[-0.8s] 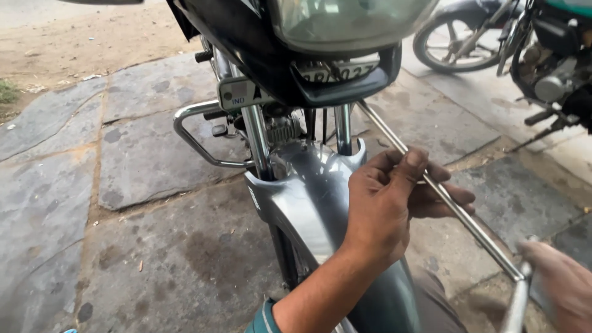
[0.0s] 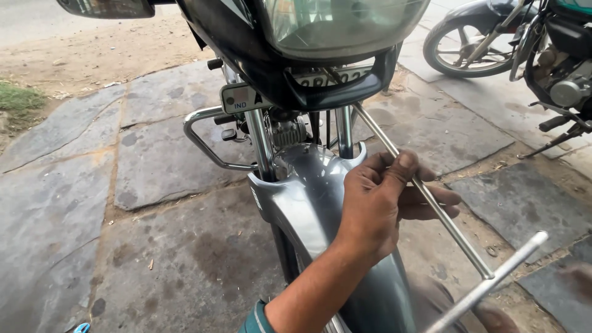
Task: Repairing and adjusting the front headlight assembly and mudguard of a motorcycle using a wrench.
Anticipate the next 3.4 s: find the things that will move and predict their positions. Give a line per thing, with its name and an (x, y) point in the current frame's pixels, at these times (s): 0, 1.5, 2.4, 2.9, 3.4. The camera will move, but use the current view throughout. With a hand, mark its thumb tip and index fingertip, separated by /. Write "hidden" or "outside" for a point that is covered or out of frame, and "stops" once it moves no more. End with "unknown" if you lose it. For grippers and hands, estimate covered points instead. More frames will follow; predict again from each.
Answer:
steel T-handle socket wrench: (424, 191) (417, 209) (388, 178) (401, 183) (409, 206)
left hand: (405, 155)/(420, 169) (409, 181)/(419, 192) (401, 175)/(407, 184) (413, 170)/(419, 183) (429, 207)/(440, 202)
right hand: (500, 271)/(513, 245) (455, 314)/(468, 277) (433, 267)/(438, 235) (446, 266)/(451, 240) (465, 293)/(471, 260)

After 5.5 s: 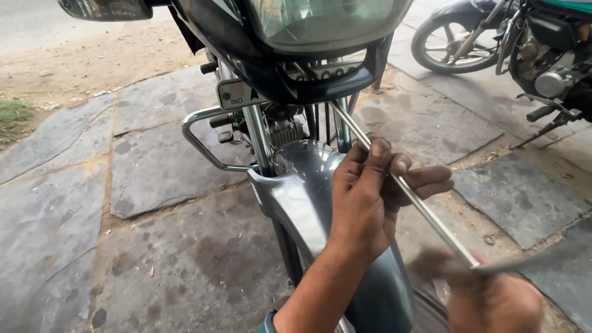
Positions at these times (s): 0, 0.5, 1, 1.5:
left hand: (379, 147)/(387, 159) (375, 142)/(385, 151) (372, 140)/(383, 147) (367, 140)/(377, 145)
right hand: (432, 297)/(441, 277) (492, 244)/(496, 246) (459, 274)/(468, 249) (451, 300)/(482, 251)

